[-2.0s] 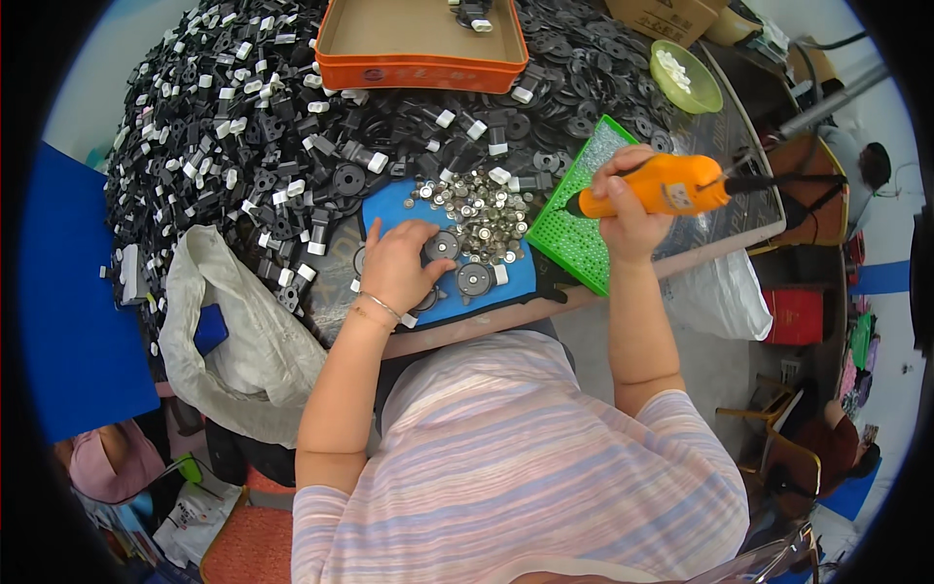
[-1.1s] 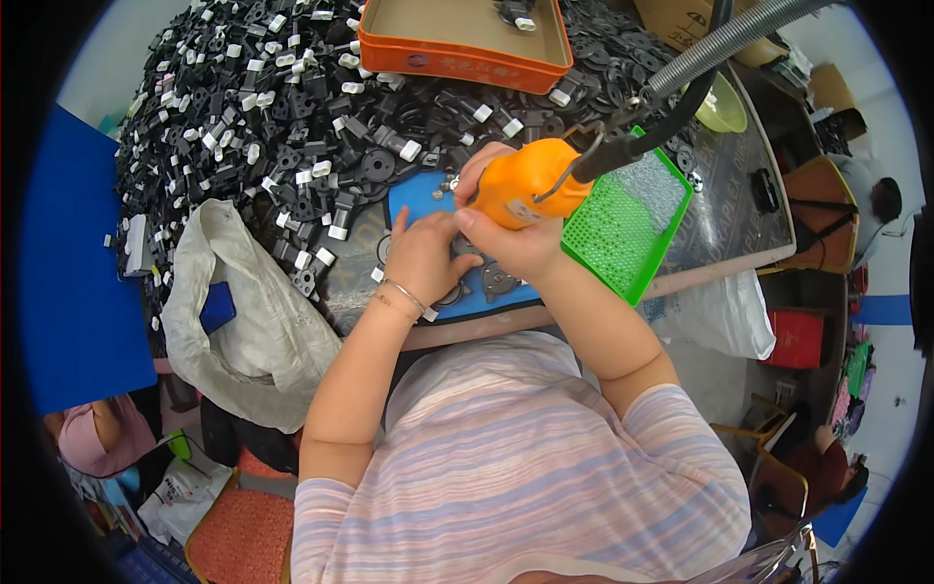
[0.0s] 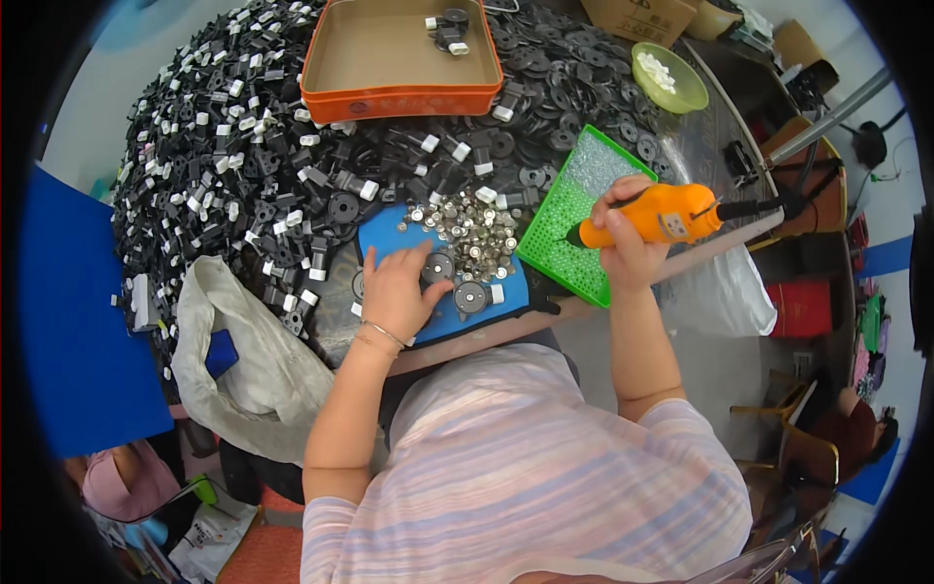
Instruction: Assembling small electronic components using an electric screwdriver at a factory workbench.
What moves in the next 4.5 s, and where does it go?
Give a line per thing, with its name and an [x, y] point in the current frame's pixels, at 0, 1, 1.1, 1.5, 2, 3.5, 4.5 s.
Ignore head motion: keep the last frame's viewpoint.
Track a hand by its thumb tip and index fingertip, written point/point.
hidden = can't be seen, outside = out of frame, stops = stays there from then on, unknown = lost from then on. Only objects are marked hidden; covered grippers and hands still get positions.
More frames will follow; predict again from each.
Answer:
orange electric screwdriver: [652, 216] [647, 205] [646, 204] [641, 221] [499, 227] [649, 207] [394, 225]
left hand: [446, 287]/[429, 250] [438, 291]/[430, 253] [438, 291]/[430, 254] [440, 290]/[433, 251] [442, 291]/[436, 253] [395, 308]/[361, 259] [394, 298]/[371, 266]
right hand: [603, 215]/[623, 194] [594, 202]/[613, 184] [593, 201]/[612, 184] [578, 233]/[588, 202] [431, 271]/[433, 239] [600, 206]/[616, 187] [346, 271]/[344, 246]

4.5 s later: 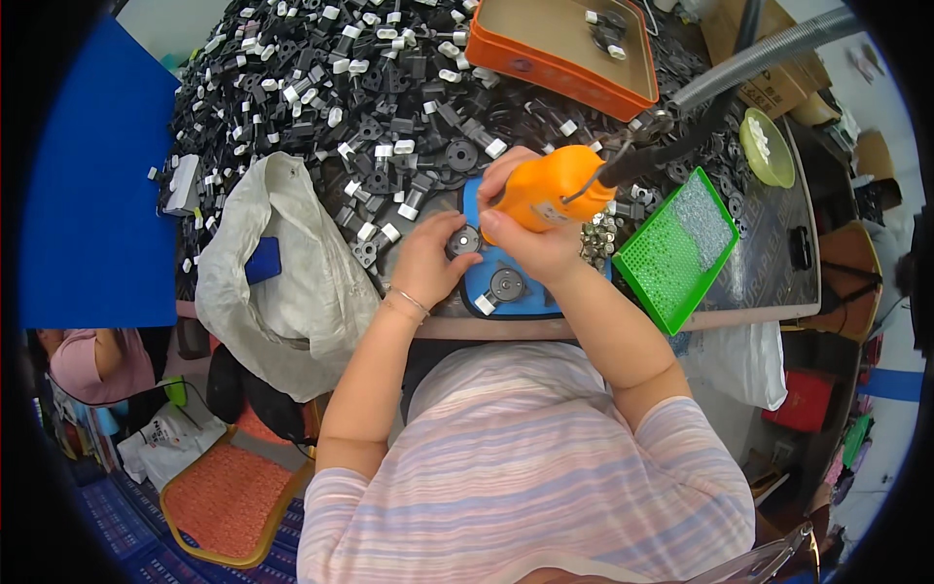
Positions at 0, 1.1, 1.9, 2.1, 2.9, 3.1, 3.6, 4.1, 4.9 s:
orange electric screwdriver: [552, 190] [744, 259] [740, 241] [736, 239] [603, 200] [585, 195] [739, 249] [741, 244] [760, 267]
black component with round disc cover: [464, 242] [499, 250] stops
left hand: [476, 260]/[463, 221] [497, 269]/[502, 227] [499, 270]/[488, 232] stops
right hand: [481, 217]/[490, 191] [712, 239]/[730, 229] [706, 222]/[721, 214] [704, 222]/[719, 212] [530, 213]/[543, 186] [518, 216]/[529, 195] [687, 246]/[702, 212] [708, 225]/[726, 214] [735, 251]/[748, 231]

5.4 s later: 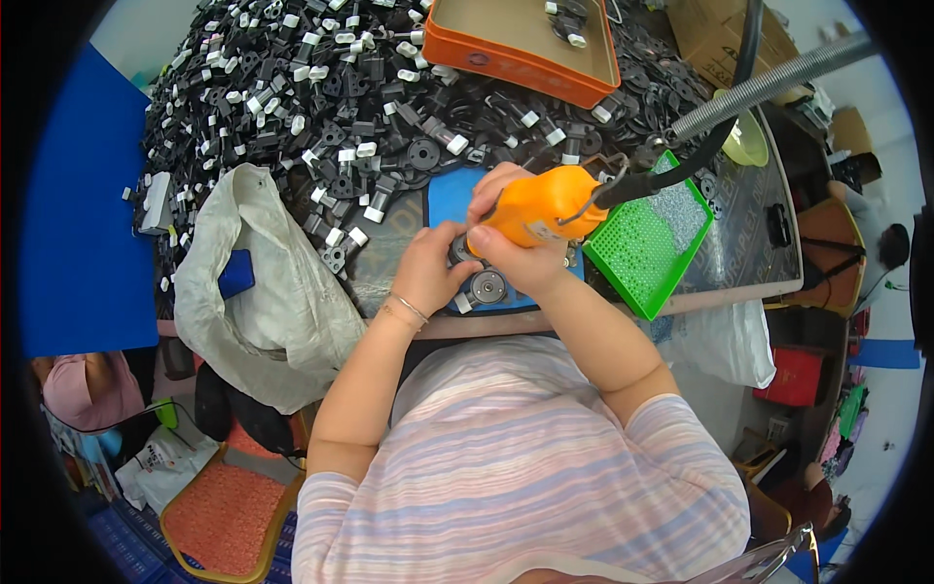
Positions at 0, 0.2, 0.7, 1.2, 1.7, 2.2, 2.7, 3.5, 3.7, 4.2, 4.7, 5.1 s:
orange electric screwdriver: [543, 206] [520, 201] [720, 216] [735, 256] [775, 257] [758, 249] [757, 237] [763, 248] [783, 257] [771, 251] stops
black component with round disc cover: [511, 238] [511, 238] [511, 238] [504, 255] [516, 254] [512, 252] [509, 256] [555, 22] [559, 16] [578, 26] stops
black component with round disc cover: [463, 250] [459, 251] [472, 242] [463, 248] [477, 249] [474, 245] [476, 246] [522, 8] hidden hidden hidden hidden
black component with round disc cover: [532, 278] [532, 278] [532, 278] [527, 279] [539, 282] [528, 284] [522, 289] [565, 47] [570, 50] [580, 56] stops
black component with round disc cover: [487, 286] [487, 286] [487, 286] [494, 277] [500, 275] [497, 273] [498, 275] [549, 33] hidden hidden hidden hidden
left hand: [475, 268]/[465, 234] [476, 267]/[466, 235] [513, 305]/[506, 222] [508, 291]/[527, 259] [523, 301]/[549, 267] [509, 289]/[521, 274] [504, 295]/[512, 283] [537, 59]/[542, 52] [546, 6]/[535, 0] [400, 203]/[353, 136] [403, 228]/[387, 177] [389, 223]/[387, 170]
right hand: [466, 235]/[477, 207] [455, 237]/[465, 210] [695, 228]/[695, 182] [701, 261]/[705, 228] [755, 251]/[767, 229] [730, 233]/[752, 220] [726, 237]/[754, 223] [743, 247]/[768, 236] [770, 256]/[789, 247] [761, 244]/[780, 241] [580, 284]/[605, 259] [465, 296]/[450, 257]

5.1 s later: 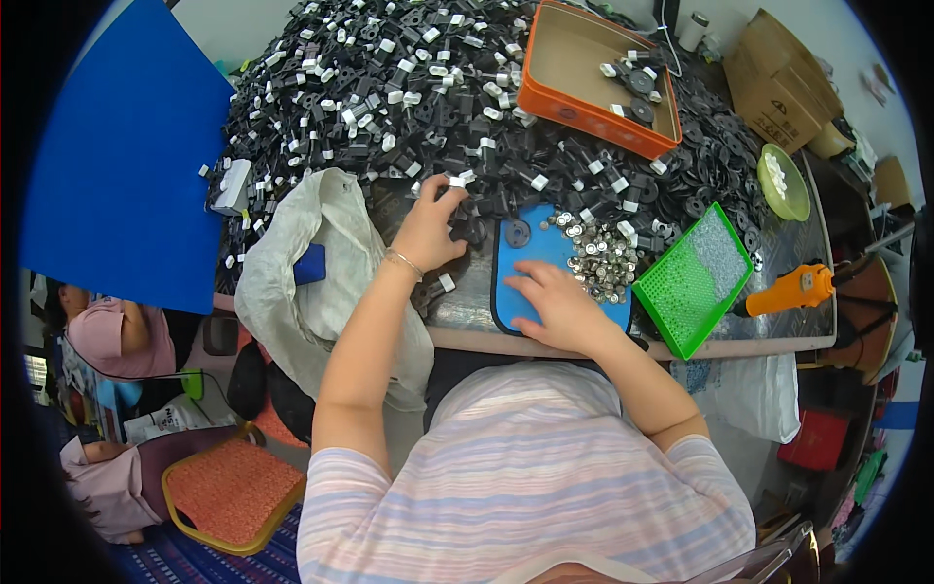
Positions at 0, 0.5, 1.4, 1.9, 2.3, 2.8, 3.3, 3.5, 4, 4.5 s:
black plastic housing with white tip: hidden [528, 251] [518, 244] [518, 244] [518, 244] [496, 231] [501, 264] [503, 261] [506, 274] [506, 274]
black plastic housing with white tip: hidden hidden [566, 270] [535, 288] [535, 288] [534, 289] [531, 289] [532, 288] [540, 294] [540, 294]
black plastic housing with white tip: [458, 201] [545, 300] [545, 320] [545, 320] [545, 320] [545, 320] [545, 320] [545, 320] [562, 317] [562, 313]
black plastic housing with white tip: hidden [582, 268] [599, 276] [561, 249] [547, 249] [547, 249] [547, 249] [551, 236] stops
left hand: [460, 244]/[465, 196] [535, 327]/[555, 280] [503, 315]/[502, 293] [486, 282]/[489, 289] [496, 285]/[490, 268] [487, 249]/[485, 229] [500, 244]/[488, 238] [499, 241]/[491, 231] [496, 246]/[497, 240] [515, 244]/[508, 235]
right hand: [521, 319]/[512, 282] [577, 284]/[575, 250] [587, 283]/[589, 260] [565, 269]/[567, 248] [565, 289]/[564, 272] [549, 301]/[543, 276] [545, 290]/[537, 282] [543, 286]/[543, 276] [567, 337]/[568, 315] [591, 275]/[588, 268]

